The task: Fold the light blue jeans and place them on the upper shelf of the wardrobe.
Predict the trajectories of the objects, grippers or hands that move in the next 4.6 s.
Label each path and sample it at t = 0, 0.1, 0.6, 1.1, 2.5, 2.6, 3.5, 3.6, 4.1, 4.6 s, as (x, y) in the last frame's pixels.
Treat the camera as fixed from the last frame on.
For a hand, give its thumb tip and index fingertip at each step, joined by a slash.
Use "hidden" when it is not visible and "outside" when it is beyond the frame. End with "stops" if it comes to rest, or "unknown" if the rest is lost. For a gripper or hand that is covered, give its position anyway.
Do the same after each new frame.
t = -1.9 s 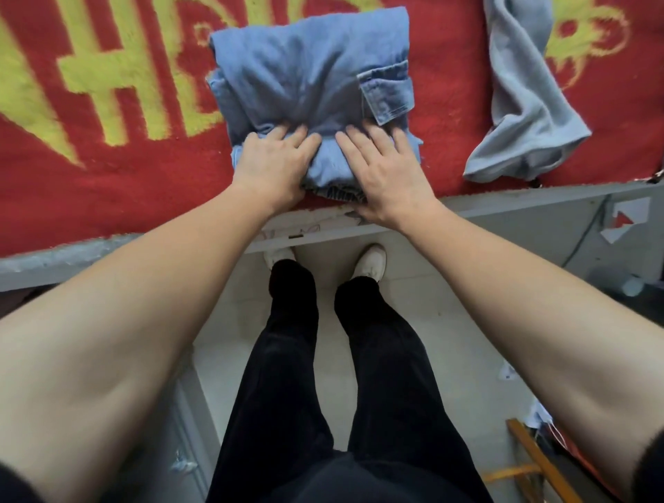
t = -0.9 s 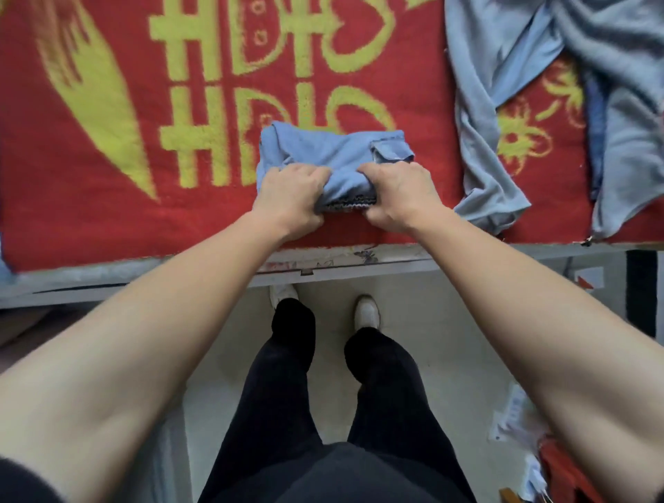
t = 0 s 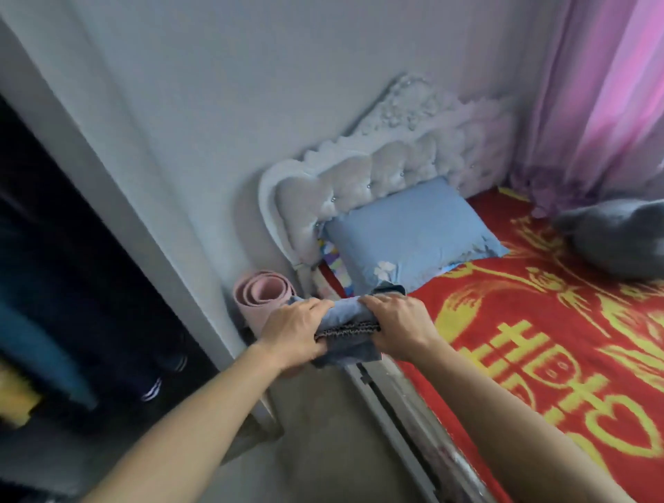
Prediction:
light blue jeans: (348, 326) (296, 323) outside outside outside outside outside outside outside hidden
left hand: (330, 340)/(335, 299) (280, 341)/(281, 293) outside unknown
right hand: (372, 330)/(361, 303) (322, 325)/(310, 300) outside unknown

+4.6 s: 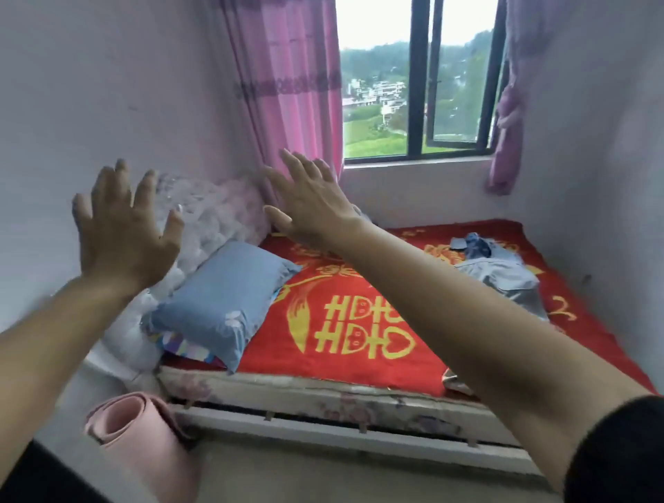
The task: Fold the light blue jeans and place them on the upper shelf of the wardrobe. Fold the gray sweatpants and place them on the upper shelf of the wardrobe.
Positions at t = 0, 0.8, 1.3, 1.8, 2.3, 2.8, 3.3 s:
gray sweatpants: (503, 282) (503, 282) (503, 282) (503, 282) (491, 286) (480, 312) (481, 314)
left hand: (173, 209)/(146, 179) (450, 241)/(440, 225) (469, 283)/(462, 269) (456, 331)/(455, 317) (457, 321)/(456, 309) (448, 361)/(438, 368) (446, 333)/(459, 319)
right hand: (270, 208)/(269, 166) (496, 241)/(506, 223) (509, 289)/(519, 281) (511, 341)/(516, 326) (500, 317)/(503, 314) (479, 357)/(489, 375) (515, 342)/(506, 323)

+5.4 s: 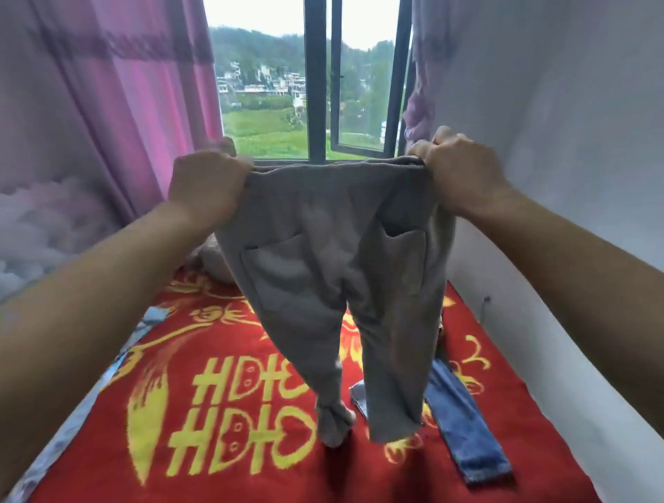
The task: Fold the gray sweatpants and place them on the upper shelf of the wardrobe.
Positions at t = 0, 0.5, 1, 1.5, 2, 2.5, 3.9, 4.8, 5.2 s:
gray sweatpants: (342, 280) (303, 290) (266, 300) (273, 191) (273, 308) (283, 380) (285, 421) (285, 423) (289, 419)

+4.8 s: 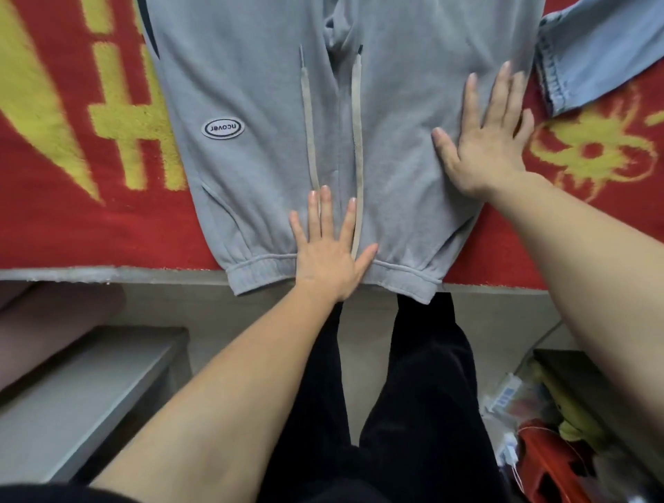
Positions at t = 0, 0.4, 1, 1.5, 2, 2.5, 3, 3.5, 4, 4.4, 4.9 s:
gray sweatpants: (337, 104) (350, 105) (303, 88) (257, 56) (265, 81) (270, 53) (272, 3) outside outside outside outside
left hand: (373, 244)/(349, 198) (454, 210)/(414, 208) (342, 216)/(339, 213) (206, 213)/(198, 201) (216, 237)/(211, 230) (267, 105)/(231, 46) (272, 109)/(234, 46) (215, 4)/outside outside outside outside
right hand: (436, 131)/(475, 80) (500, 103)/(532, 84) (378, 30)/(385, 6) (167, 60)/(184, 27) (220, 134)/(208, 112) (310, 87)/(314, 25) (305, 92)/(305, 31) outside outside outside outside

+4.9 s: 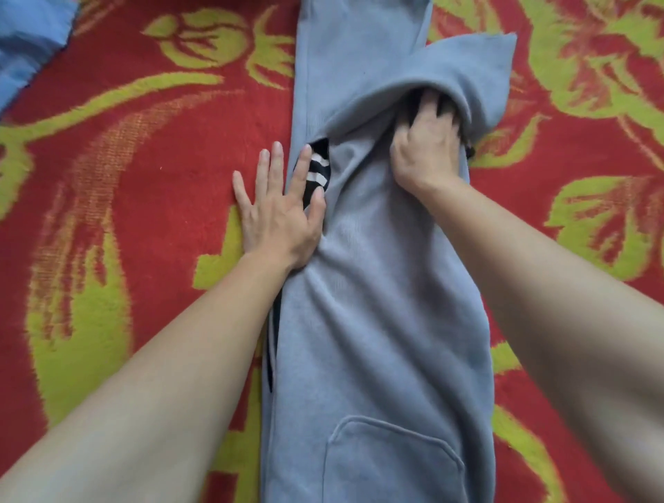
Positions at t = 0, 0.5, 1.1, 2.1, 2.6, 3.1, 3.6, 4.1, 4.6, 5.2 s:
gray sweatpants: (379, 254) (375, 217) (370, 283) (375, 243) (372, 212) (373, 202) (360, 237) (377, 351) (384, 419) outside
left hand: (315, 191)/(304, 149) (308, 191)/(294, 150) (293, 193)/(289, 160) (287, 163)/(280, 130) (283, 163)/(281, 137) (279, 163)/(280, 136) (280, 163)/(278, 134) (264, 329)/(262, 293) outside outside
right hand: (407, 118)/(432, 91) (319, 79)/(337, 42) (363, 156)/(376, 110) (320, 66)/(335, 33) outside (380, 36)/outside (344, 139)/(357, 100) (392, 406)/(418, 354) outside outside

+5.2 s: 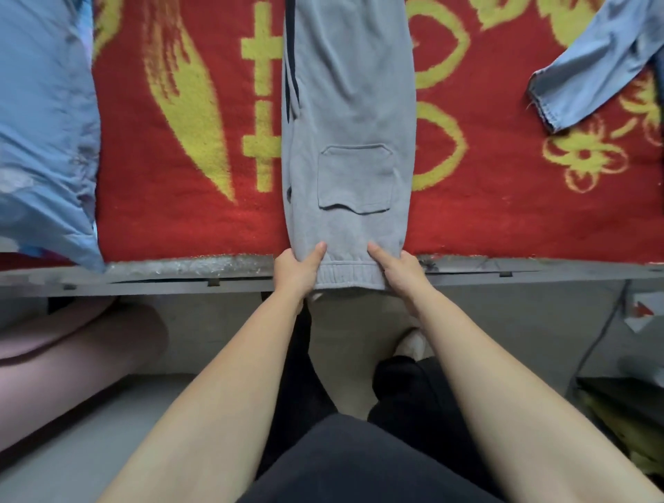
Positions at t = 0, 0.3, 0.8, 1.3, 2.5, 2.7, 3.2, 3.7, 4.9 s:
gray sweatpants: (351, 104) (380, 164) (373, 167) (363, 172) (365, 164) (365, 165) (378, 178) (362, 145) (358, 148)
left hand: (323, 242)/(311, 250) (358, 311)/(347, 318) (326, 187)/(331, 189) (344, 232)/(334, 204) (339, 256)/(346, 205) (332, 246)/(346, 207) (330, 269)/(344, 254) (306, 117)/(295, 131) (315, 137)/(291, 130)
right hand: (368, 246)/(374, 249) (409, 309)/(410, 309) (418, 178)/(418, 184) (378, 239)/(386, 204) (398, 254)/(385, 201) (404, 236)/(386, 203) (435, 259)/(418, 253) (407, 103)/(418, 99) (400, 129)/(416, 114)

